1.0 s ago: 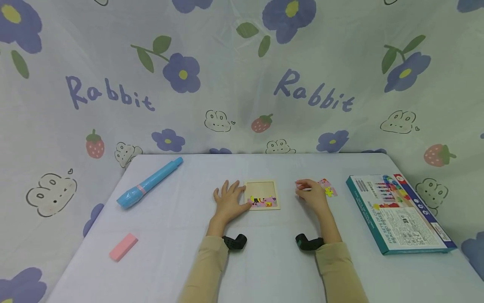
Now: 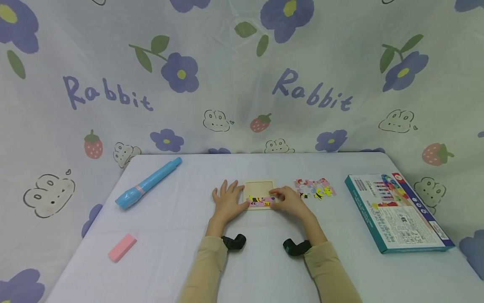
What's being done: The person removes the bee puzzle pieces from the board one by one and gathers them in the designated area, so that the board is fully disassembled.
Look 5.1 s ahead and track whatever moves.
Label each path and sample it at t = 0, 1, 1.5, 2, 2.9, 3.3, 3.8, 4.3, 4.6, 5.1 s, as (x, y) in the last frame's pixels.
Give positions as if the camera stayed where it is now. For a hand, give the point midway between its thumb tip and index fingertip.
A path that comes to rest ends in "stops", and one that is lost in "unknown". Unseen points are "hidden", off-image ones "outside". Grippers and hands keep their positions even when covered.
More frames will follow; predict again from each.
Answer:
pink corner puzzle piece: (270, 202) (271, 201) (289, 191) (317, 191) (332, 200) stops
right hand: (266, 201) (268, 198) (286, 188) (313, 190) (333, 200) (333, 199) (310, 189) (282, 189) (270, 193) (258, 203)

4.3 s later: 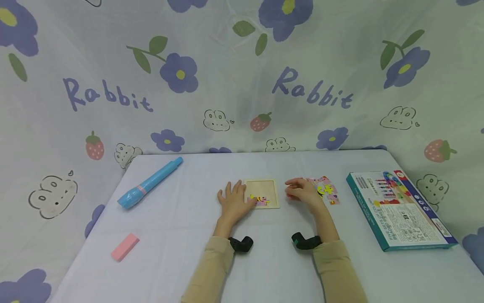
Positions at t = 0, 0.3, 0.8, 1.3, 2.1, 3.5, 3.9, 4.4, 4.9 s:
pink puzzle piece with bee stripes: (262, 201) (262, 201) (262, 201) (263, 199) (284, 186) (319, 197) stops
right hand: (283, 188) (271, 192) (259, 202) (258, 204) (282, 188) (319, 196) (309, 188) (279, 191) (254, 198)

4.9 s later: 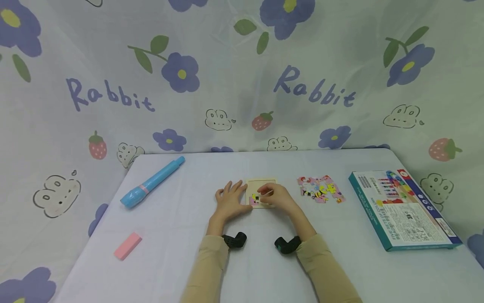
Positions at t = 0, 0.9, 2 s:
pink, yellow and black puzzle piece: (255, 200) (256, 197) (308, 198)
right hand: (256, 198) (250, 197) (305, 200)

